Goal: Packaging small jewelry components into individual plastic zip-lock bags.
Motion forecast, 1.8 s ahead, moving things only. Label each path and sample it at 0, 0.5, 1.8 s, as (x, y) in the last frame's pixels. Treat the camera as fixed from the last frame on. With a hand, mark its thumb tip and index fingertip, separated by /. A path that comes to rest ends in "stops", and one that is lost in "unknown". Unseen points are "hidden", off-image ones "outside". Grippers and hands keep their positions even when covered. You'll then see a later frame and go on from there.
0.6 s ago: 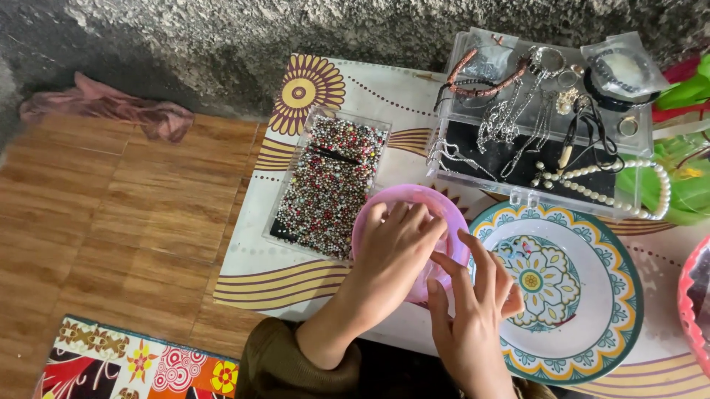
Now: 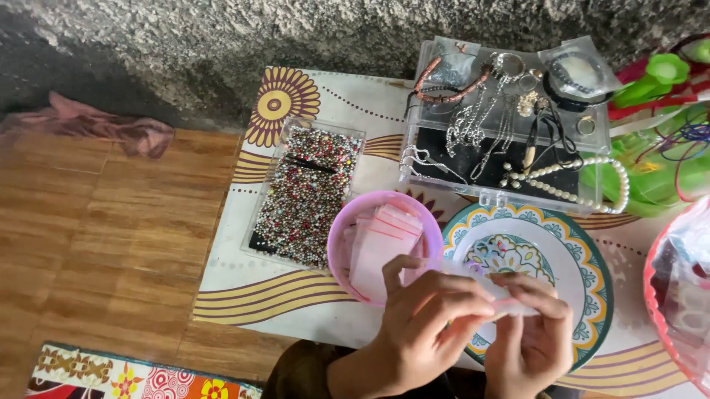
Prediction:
small clear zip-lock bag: (486, 293) (575, 320) (566, 347)
left hand: (489, 307)/(488, 306) (605, 364)/(593, 276) (606, 367)/(586, 324)
right hand: (503, 303)/(516, 297) (564, 341)/(585, 343) (552, 340)/(564, 329)

